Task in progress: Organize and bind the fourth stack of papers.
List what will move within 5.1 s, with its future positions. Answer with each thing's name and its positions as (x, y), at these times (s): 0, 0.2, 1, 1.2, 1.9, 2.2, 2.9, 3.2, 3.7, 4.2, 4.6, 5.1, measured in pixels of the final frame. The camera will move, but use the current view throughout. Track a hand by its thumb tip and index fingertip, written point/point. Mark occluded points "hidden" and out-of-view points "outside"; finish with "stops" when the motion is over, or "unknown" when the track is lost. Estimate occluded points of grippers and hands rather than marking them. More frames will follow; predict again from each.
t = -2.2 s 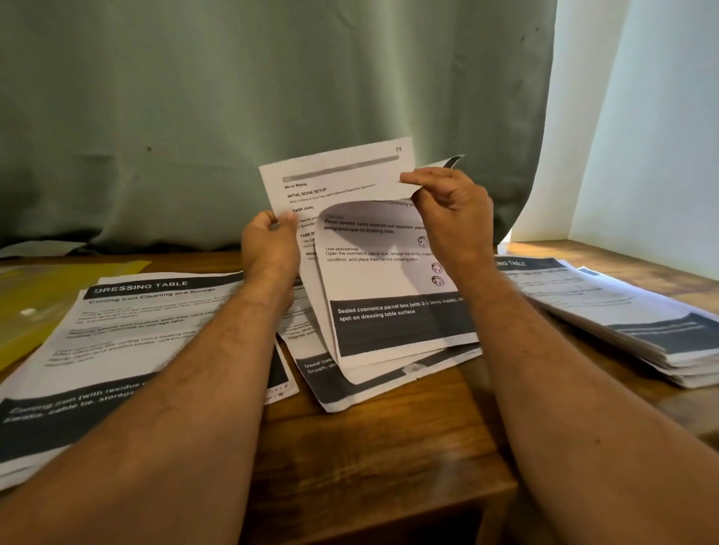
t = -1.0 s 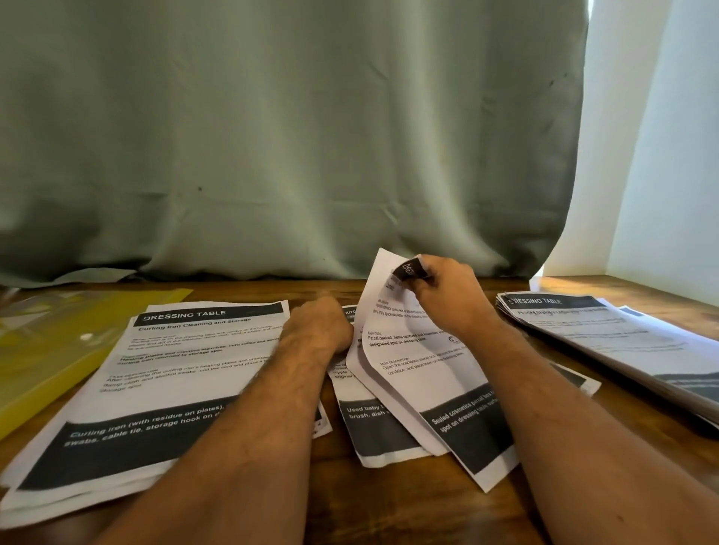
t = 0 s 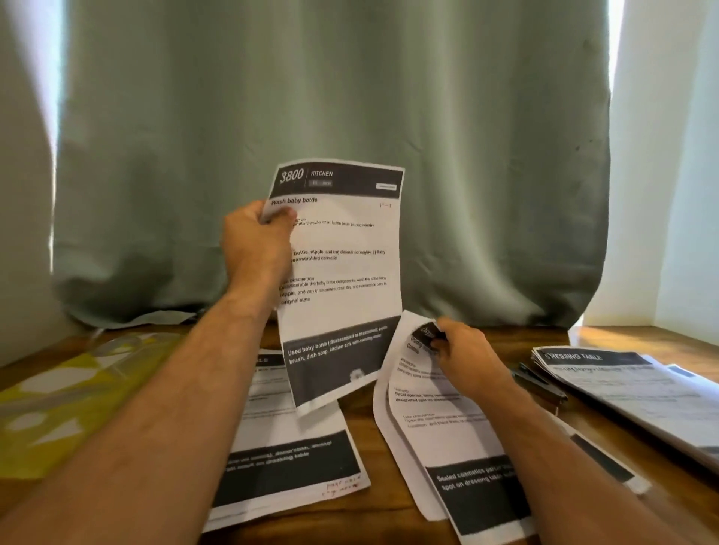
Kitchen 3800 baby bottle sheet: (339, 281) (321, 241) (339, 374) (338, 373) (296, 360) (301, 362) (343, 399) (342, 410) (351, 454) (358, 450) (351, 445) (358, 443)
Mirror Wiping white sheet: (388, 410) (382, 407) (409, 506) (409, 506) (409, 506) (409, 506) (409, 506) (409, 506) hidden hidden hidden hidden
Dressing Table cosmetics parcel sheet: (472, 433) (466, 426) (459, 446) stops
Dressing Table curling iron sheet: (275, 433) (275, 433) (275, 433) (275, 433) (275, 433) (275, 433) (275, 433) (275, 433) (275, 433) (224, 433) (220, 435) (228, 419)
Refrigerator white sheet: hidden hidden hidden hidden hidden hidden hidden hidden (241, 520) (236, 540) (214, 536) (220, 315)
Living Room photo wall sheet: hidden hidden hidden hidden hidden hidden hidden hidden hidden hidden (214, 385) (225, 354)
left hand: (292, 209)/(298, 209) (267, 166)/(270, 157) (284, 312)/(284, 310) (290, 317)/(286, 308) (250, 319)/(240, 303) (251, 321)/(241, 307) (281, 359)/(296, 341) (259, 347)/(286, 327) (257, 382)/(226, 361) (212, 371)/(209, 369) (215, 345)/(214, 352) (223, 312)/(218, 323)
right hand: (436, 341)/(429, 332) (424, 323)/(438, 280) (401, 334)/(389, 331) (406, 343)/(392, 328) (415, 412)/(371, 373) (422, 396)/(379, 369) (378, 328)/(354, 279) (361, 335)/(341, 333) (357, 375)/(335, 378) (345, 393)/(331, 384) (332, 392)/(323, 384) (324, 381)/(320, 376)

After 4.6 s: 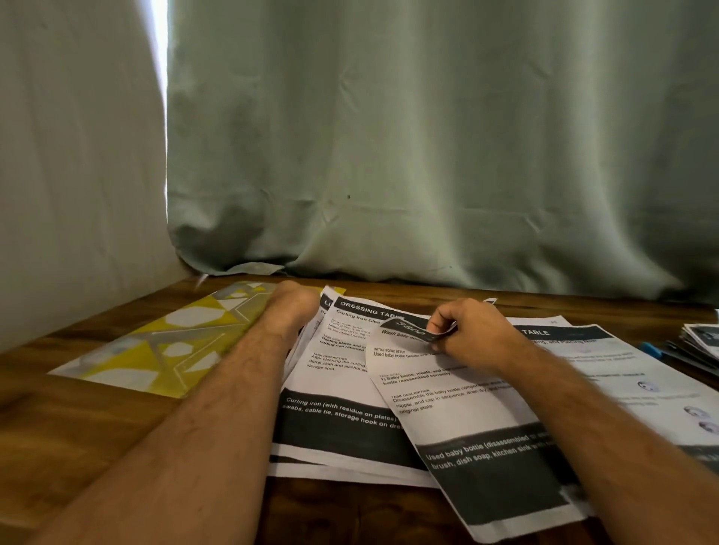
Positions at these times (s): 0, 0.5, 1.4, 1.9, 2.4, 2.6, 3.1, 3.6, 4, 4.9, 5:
Kitchen 3800 baby bottle sheet: (466, 407) (475, 406) (456, 273) (543, 245) (481, 362) (482, 369) (487, 370) (478, 369) (480, 366) (598, 389) (604, 406)
Dressing Table curling iron sheet: (348, 376) (360, 361) (385, 371) stops
Refrigerator white sheet: (320, 472) (324, 261) (359, 118) (395, 282) (387, 347) (384, 353) (403, 384) (408, 397) (403, 404) hidden hidden
Living Room photo wall sheet: (315, 331) (329, 302) (334, 328) stops
left hand: (315, 293)/(312, 301) (325, 259)/(319, 271) (321, 64)/(315, 59) (383, 188)/(397, 173) (371, 275)/(388, 272) (371, 269)/(393, 267) (410, 280)/(413, 268) (419, 272)/(416, 261) (423, 266)/(428, 263) (490, 362)/(490, 349) (490, 359)/(481, 335)
right hand: (436, 350)/(429, 341) (428, 338)/(427, 332) (473, 170)/(453, 166) (453, 138)/(430, 136) (448, 279)/(437, 274) (440, 280)/(438, 280) (440, 266)/(441, 264) (454, 253)/(450, 249) (468, 245)/(473, 234) (580, 311)/(560, 310) (593, 332)/(568, 323)

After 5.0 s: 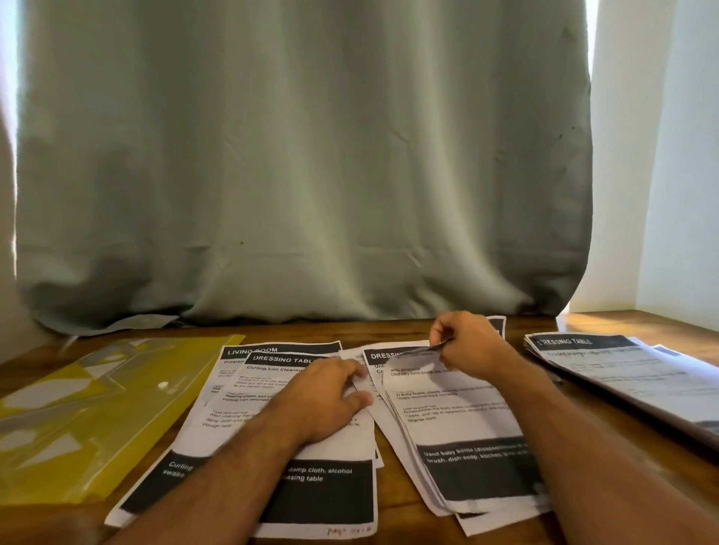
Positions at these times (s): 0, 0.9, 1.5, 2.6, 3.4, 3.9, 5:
Kitchen 3800 baby bottle sheet: (466, 418) (450, 429) (453, 428) (402, 225) (348, 404) (356, 404) (375, 418)
Mirror Wiping white sheet: (385, 421) (371, 331) (386, 320) (321, 128) (264, 394) (270, 401) hidden
Dressing Table cosmetics parcel sheet: (489, 523) (467, 329) (469, 328) (477, 414) stops
Living Room photo wall sheet: (225, 393) (225, 393) (225, 393) (225, 393) (225, 393) (225, 393) (252, 357)
left hand: (373, 392)/(368, 369) (357, 325)/(367, 323) (351, 307)/(361, 312) (254, 85)/(253, 59) (287, 330)/(298, 334) (282, 317)/(299, 322) (275, 382)/(231, 379)
right hand: (454, 354)/(434, 349) (412, 360)/(389, 308) (407, 357)/(386, 328) (437, 106)/(417, 96) (322, 315)/(317, 310) (327, 303)/(328, 282) (359, 333)/(358, 333)

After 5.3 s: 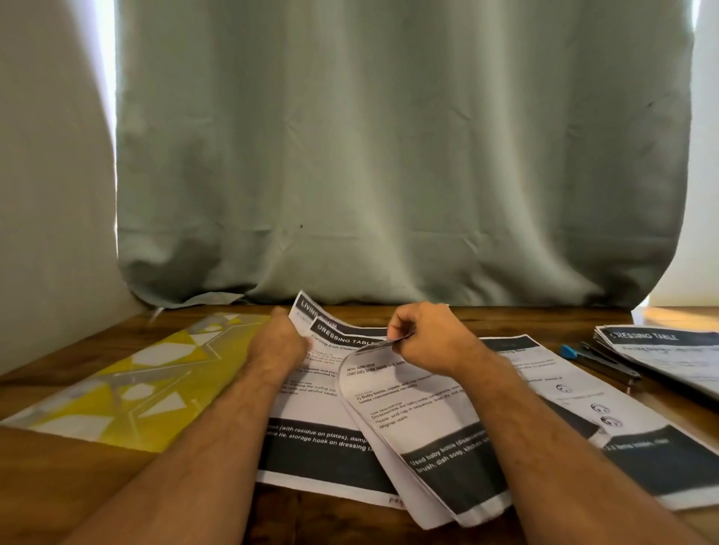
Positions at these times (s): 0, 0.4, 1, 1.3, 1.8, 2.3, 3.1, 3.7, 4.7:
Kitchen 3800 baby bottle sheet: (444, 416) (441, 420) (436, 397) (401, 364) (340, 244) (409, 287) (430, 382) (432, 390) (455, 350)
Dressing Table curling iron sheet: (326, 410) (322, 387) (324, 385) (349, 414) stops
Living Room photo wall sheet: (309, 315) (312, 298) (332, 255) (339, 245) (323, 137) (326, 162) (353, 430) (333, 446) (388, 401)
left hand: (307, 334)/(294, 324) (266, 284)/(275, 291) (278, 246)/(280, 237) (288, 250)/(305, 248) (284, 225)/(242, 178) (341, 252)/(293, 206) (377, 311)/(380, 299) (371, 308)/(382, 301) (364, 281)/(414, 331)
right hand: (400, 346)/(392, 345) (397, 351)/(388, 349) (389, 305)/(381, 298) (392, 267)/(381, 260) (368, 176)/(361, 164) (364, 176)/(345, 163) (414, 293)/(411, 283) (424, 279)/(416, 276) (468, 253)/(455, 239)

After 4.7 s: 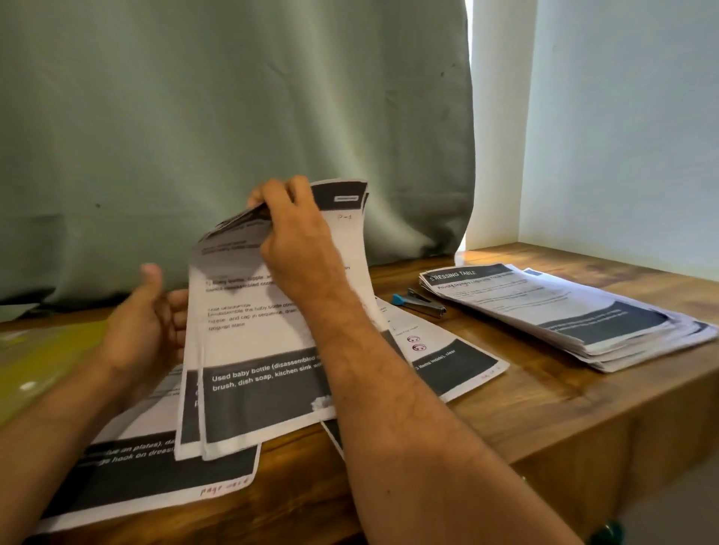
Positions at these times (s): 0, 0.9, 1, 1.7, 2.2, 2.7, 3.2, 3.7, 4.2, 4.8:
Kitchen 3800 baby bottle sheet: (275, 320) (313, 321) (306, 318) (294, 351) (269, 338) (260, 333) (267, 344) (273, 339) (271, 335) (251, 307)
Dressing Table cosmetics parcel sheet: (416, 354) (416, 354) (416, 354) (205, 272) (179, 237) (178, 237) hidden hidden hidden hidden
Dressing Table curling iron sheet: (152, 433) (152, 433) (152, 433) (152, 433) (152, 433) (152, 433) (152, 433) (150, 410) (173, 414) (147, 314)
Living Room photo wall sheet: (189, 393) (253, 395) (235, 400) (248, 441) (230, 434) (232, 428) (237, 444) hidden hidden hidden
left hand: (159, 263)/(233, 309) (245, 355)/(247, 343) (237, 363)/(239, 342) (199, 296)/(194, 262) (181, 288)/(195, 250) (168, 259)/(193, 248) (187, 266)/(165, 229) (177, 366)/(184, 315) (205, 352)/(181, 328) (137, 283)/(148, 286)
right hand: (275, 217)/(259, 203) (325, 222)/(312, 208) (323, 222)/(310, 210) (263, 247)/(248, 243) (240, 235)/(229, 229) (225, 240)/(223, 235) (224, 244)/(225, 210) (258, 244)/(258, 240) (260, 239)/(261, 236) (254, 211)/(249, 204)

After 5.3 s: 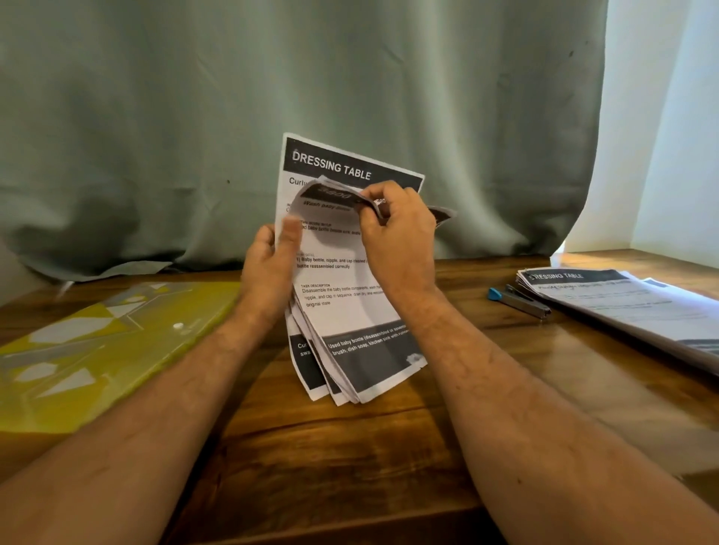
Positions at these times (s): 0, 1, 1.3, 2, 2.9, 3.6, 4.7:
Kitchen 3800 baby bottle sheet: (359, 287) (356, 283) (338, 263) (336, 203) (340, 220) (342, 219) (374, 310)
Dressing Table curling iron sheet: (320, 180) (365, 166) (354, 130) (318, 17) hidden hidden hidden
left hand: (306, 225)/(304, 230) (306, 279)/(318, 269) (289, 254)/(294, 250) (293, 225)/(282, 205) (289, 213)/(294, 210) (309, 230)/(312, 226) (338, 305)/(340, 313)
right hand: (368, 200)/(365, 193) (399, 230)/(400, 241) (374, 249)/(376, 247) (372, 199)/(376, 185) (377, 191)/(381, 189) (372, 207)/(374, 205) (430, 242)/(426, 250)

